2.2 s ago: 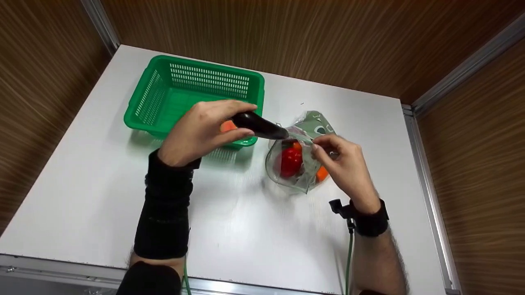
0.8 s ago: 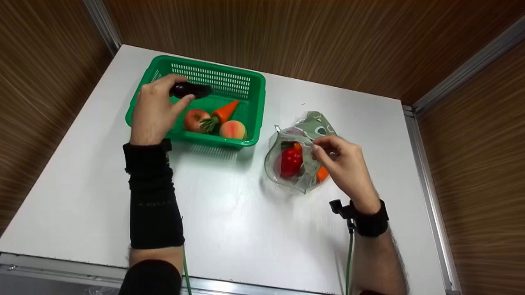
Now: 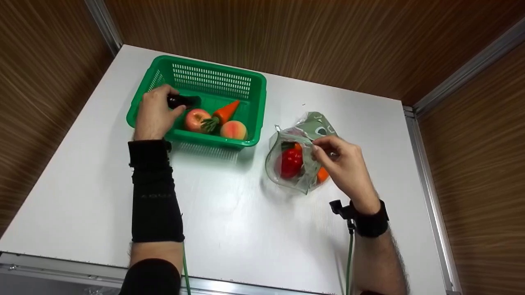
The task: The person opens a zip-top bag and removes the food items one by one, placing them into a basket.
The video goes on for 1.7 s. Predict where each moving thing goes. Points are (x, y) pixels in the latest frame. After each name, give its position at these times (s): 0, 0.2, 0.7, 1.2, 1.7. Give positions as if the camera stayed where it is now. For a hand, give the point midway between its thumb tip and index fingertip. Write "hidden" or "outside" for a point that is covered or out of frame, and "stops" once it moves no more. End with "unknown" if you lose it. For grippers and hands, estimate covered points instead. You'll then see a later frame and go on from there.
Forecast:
left hand: (187, 99) (185, 101) (185, 109) (190, 101) (226, 90)

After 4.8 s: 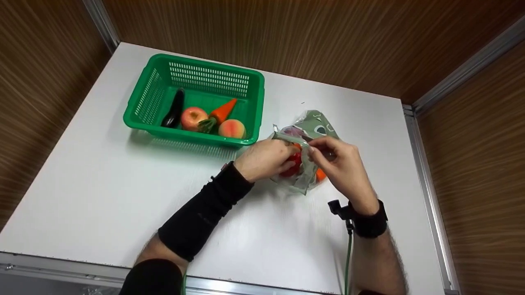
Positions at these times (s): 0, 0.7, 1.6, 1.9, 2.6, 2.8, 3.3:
red bell pepper: (291, 164) (291, 162) (292, 169) (291, 167) (287, 156) (284, 152) (262, 124)
left hand: (298, 159) (293, 150) (302, 165) (302, 164) (295, 156) (294, 152) (271, 123)

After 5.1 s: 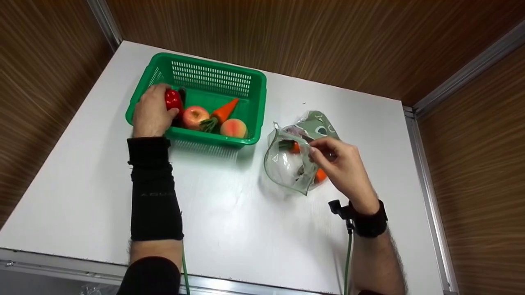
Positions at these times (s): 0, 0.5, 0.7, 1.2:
red bell pepper: (171, 102) (172, 103) (172, 103) (162, 90)
left hand: (179, 97) (173, 98) (173, 98) (202, 84)

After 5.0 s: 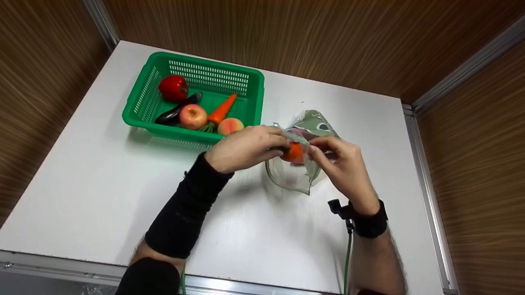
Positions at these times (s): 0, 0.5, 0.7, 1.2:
orange carrot with green top: (294, 153) (277, 140) (266, 134) (250, 125)
left hand: (290, 151) (270, 135) (261, 127) (239, 113)

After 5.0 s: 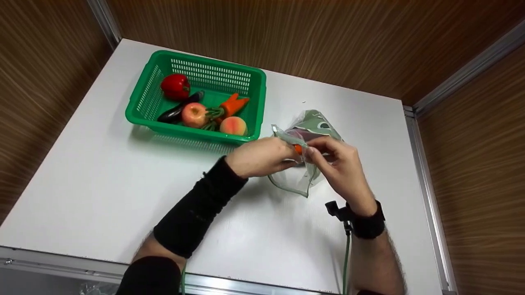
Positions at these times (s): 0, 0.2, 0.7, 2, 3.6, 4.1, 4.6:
clear zip-top bag with green print: (304, 152) (304, 152) (305, 149) (305, 148) (306, 150) (311, 144) hidden
right hand: (311, 147) (311, 148) (308, 149) (305, 149) (317, 145) (327, 141) unknown

